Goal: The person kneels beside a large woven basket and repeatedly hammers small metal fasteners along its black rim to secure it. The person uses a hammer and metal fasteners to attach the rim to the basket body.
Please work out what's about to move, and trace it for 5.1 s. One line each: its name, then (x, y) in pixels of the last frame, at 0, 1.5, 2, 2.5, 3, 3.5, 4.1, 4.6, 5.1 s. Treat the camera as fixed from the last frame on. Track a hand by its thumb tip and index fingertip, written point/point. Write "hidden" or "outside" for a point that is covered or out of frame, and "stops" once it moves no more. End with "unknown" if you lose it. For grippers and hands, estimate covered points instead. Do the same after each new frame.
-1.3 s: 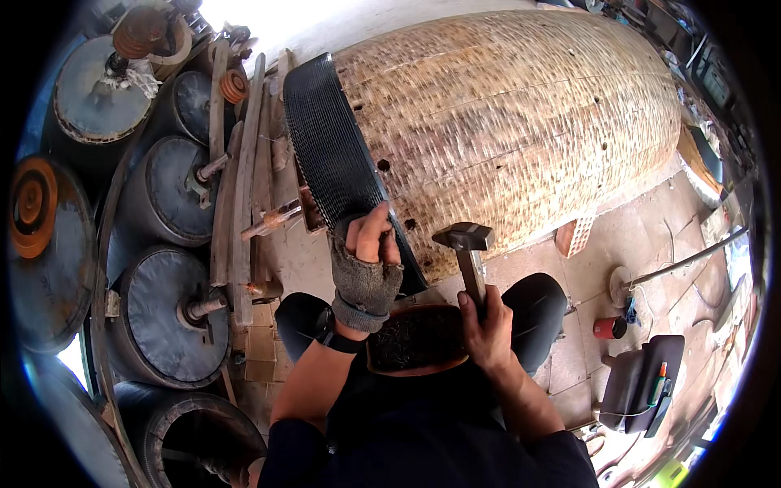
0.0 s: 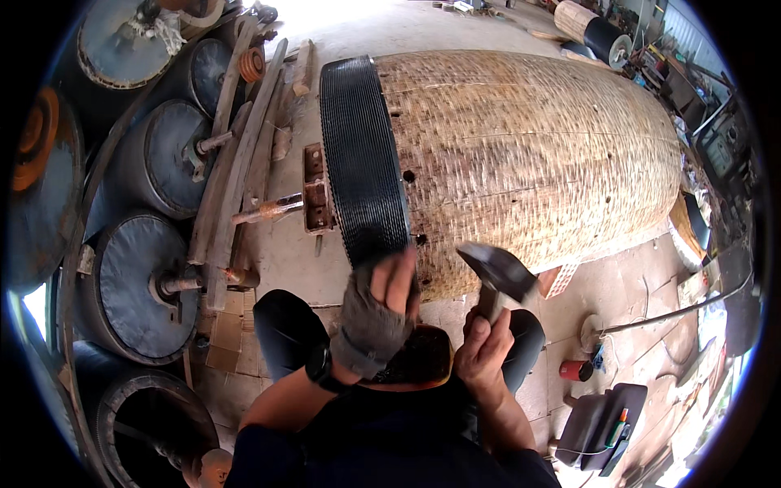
steel-headed hammer: (493, 290) (457, 267) (485, 293) (464, 283) (460, 301) (445, 292) (447, 288) (535, 349) (453, 287)
large wooden basket-like drum with black rim: (503, 168) (503, 168) (490, 158) (497, 176) (510, 194) (501, 186) stops
left hand: (409, 292)/(409, 247) (412, 348)/(412, 337) (394, 182)/(404, 156) (374, 157)/(379, 140) (404, 283)/(404, 255) (417, 262)/(414, 234) (414, 373)/(413, 359) (422, 379)/(416, 375) (414, 348)/(414, 340)
right hand: (470, 311)/(476, 298) (456, 300)/(464, 306) (466, 316)/(469, 316) (458, 306)/(468, 305) (456, 335)/(466, 332) (446, 324)/(457, 317) (449, 324)/(454, 322) (494, 357)/(478, 349) (459, 321)/(466, 323)

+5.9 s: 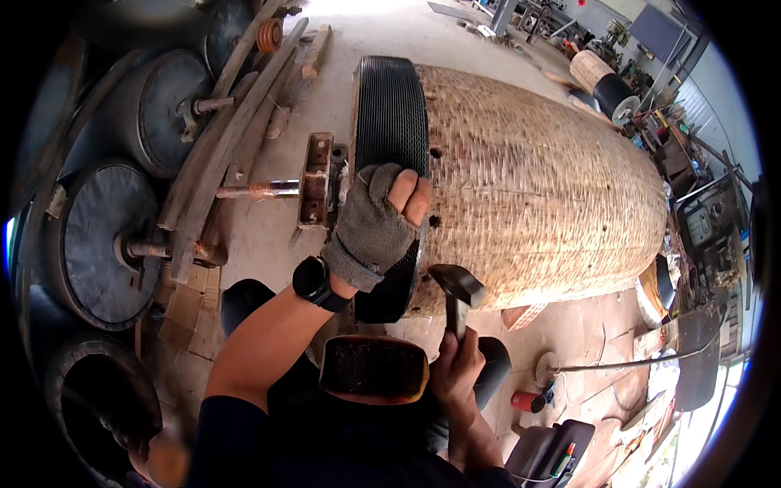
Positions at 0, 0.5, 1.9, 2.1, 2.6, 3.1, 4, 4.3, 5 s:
steel-headed hammer: (456, 305) (460, 311) (452, 330) (451, 319) (472, 339) (442, 317) (470, 364) (467, 344) (444, 335)
large wooden basket-like drum with black rim: (504, 189) (505, 215) (506, 218) (506, 218) (506, 218) (506, 218) (500, 207) (500, 206) (504, 250)
left hand: (410, 197)/(428, 179) (395, 178)/(410, 163) (411, 294)/(409, 250) (408, 305)/(420, 270) (379, 381)/(372, 376) (384, 380)/(378, 377) (397, 233)/(425, 216) (397, 225)/(417, 212) (392, 214)/(415, 197)
right hand: (447, 334)/(452, 335) (447, 333)/(458, 328) (439, 353)/(444, 352) (445, 351)/(443, 352) (441, 355)/(441, 355) (438, 346)/(435, 351) (441, 363)/(442, 362) (443, 352)/(453, 346) (433, 364)/(444, 365)

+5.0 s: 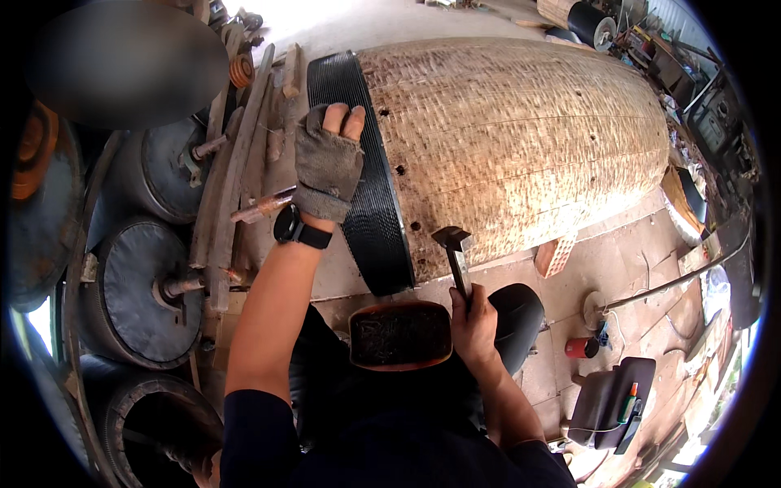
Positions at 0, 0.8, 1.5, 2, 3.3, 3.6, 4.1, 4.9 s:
steel-headed hammer: (456, 259) (442, 257) (445, 250) (472, 262) (503, 288) (486, 272) (473, 269) (447, 289)
large wooden basket-like drum with black rim: (493, 156) (487, 150) (487, 150) (487, 150) (487, 150) (487, 150) (482, 148) (498, 180)
left hand: (350, 136)/(361, 110) (402, 234)/(400, 197) (414, 320)/(415, 293) (423, 347)/(418, 343) (422, 331)/(421, 322) (373, 210)/(378, 188) (376, 189)/(380, 173) (399, 265)/(392, 234)
right hand: (453, 294)/(466, 292) (444, 294)/(454, 288) (446, 286)/(455, 280) (463, 296)/(460, 300) (455, 296)/(468, 301) (459, 295)/(463, 297) (459, 297)/(463, 295) (452, 322)/(460, 318)

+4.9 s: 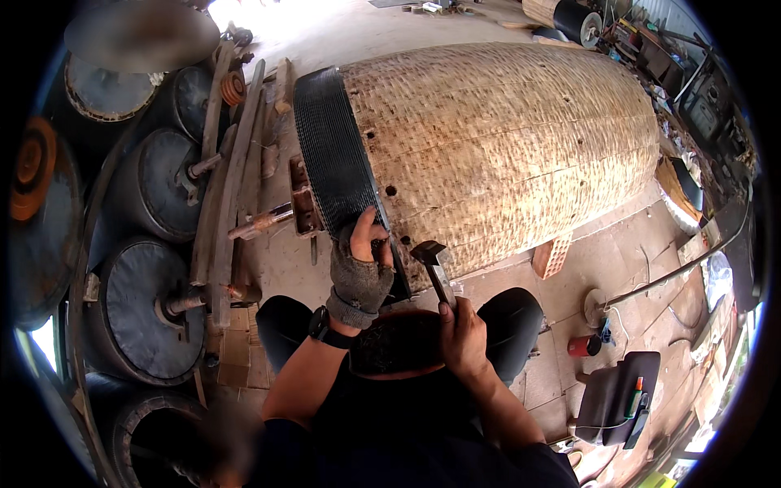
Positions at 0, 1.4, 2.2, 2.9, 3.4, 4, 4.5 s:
steel-headed hammer: (436, 272) (450, 261) (437, 261) (445, 265) (482, 284) (450, 276) (456, 300)
large wooden basket-like drum with black rim: (482, 159) (470, 147) (470, 147) (470, 147) (464, 141) (476, 167) (490, 187)
left hand: (380, 242)/(370, 206) (408, 326)/(404, 308) (412, 349)/(406, 347) (379, 242)/(372, 227) (367, 179)/(369, 164) (348, 162)/(354, 142) (388, 267)/(398, 242)
right hand: (442, 307)/(451, 303) (451, 294)/(452, 289) (443, 290)/(447, 295) (446, 293)/(456, 292) (447, 295)/(456, 290) (452, 308)/(462, 301) (457, 332)/(467, 329)

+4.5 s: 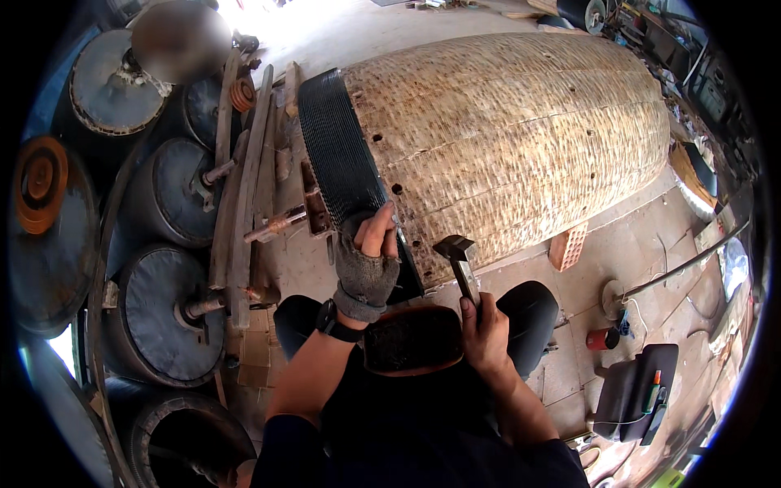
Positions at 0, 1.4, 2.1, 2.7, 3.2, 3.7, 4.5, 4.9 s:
steel-headed hammer: (461, 268) (482, 255) (510, 267) (453, 251) (496, 280) (462, 264) (461, 275) (458, 265)
large wooden basket-like drum with black rim: (491, 152) (486, 147) (486, 147) (486, 147) (477, 141) (488, 163) (494, 185) (494, 185)
small metal nail: hidden hidden hidden (383, 185) hidden hidden (404, 247) (411, 241)
left hand: (386, 230)/(391, 200) (419, 288)/(408, 256) (448, 356)/(443, 348) (381, 205)/(376, 194) (374, 181)/(376, 162) (363, 179)/(368, 157) (400, 249)/(389, 220) (407, 249)/(402, 210)
right hand: (463, 303)/(473, 301) (463, 285)/(470, 279) (478, 288)/(472, 294) (460, 283)/(465, 289) (461, 287)/(467, 286) (460, 293)/(473, 286) (467, 312)/(476, 305) (465, 304)/(473, 295)

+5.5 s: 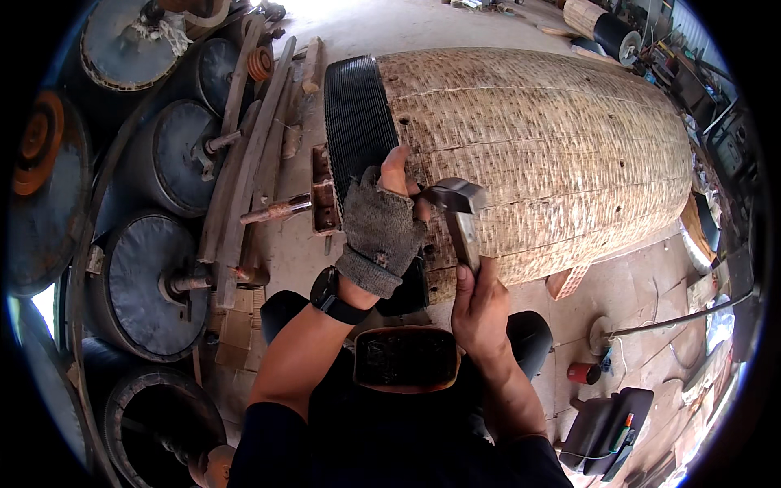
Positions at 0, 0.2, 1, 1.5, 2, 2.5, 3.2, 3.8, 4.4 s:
steel-headed hammer: (460, 224) (470, 222) (512, 245) (457, 224) (491, 226) (479, 215) (502, 230) (474, 230) (457, 211)
left hand: (411, 201)/(403, 147) (414, 204)/(404, 146) (422, 214)/(371, 178) (427, 214)/(372, 175) (429, 215)/(371, 178) (416, 213)/(371, 179) (415, 215)/(373, 181) stops
right hand: (459, 270)/(471, 260) (463, 267)/(475, 265) (481, 277)/(478, 278) (468, 270)/(466, 283) (473, 261)/(470, 277) (475, 246)/(462, 273) (479, 275)/(481, 275) (470, 269)/(480, 273) (466, 258)/(477, 260)

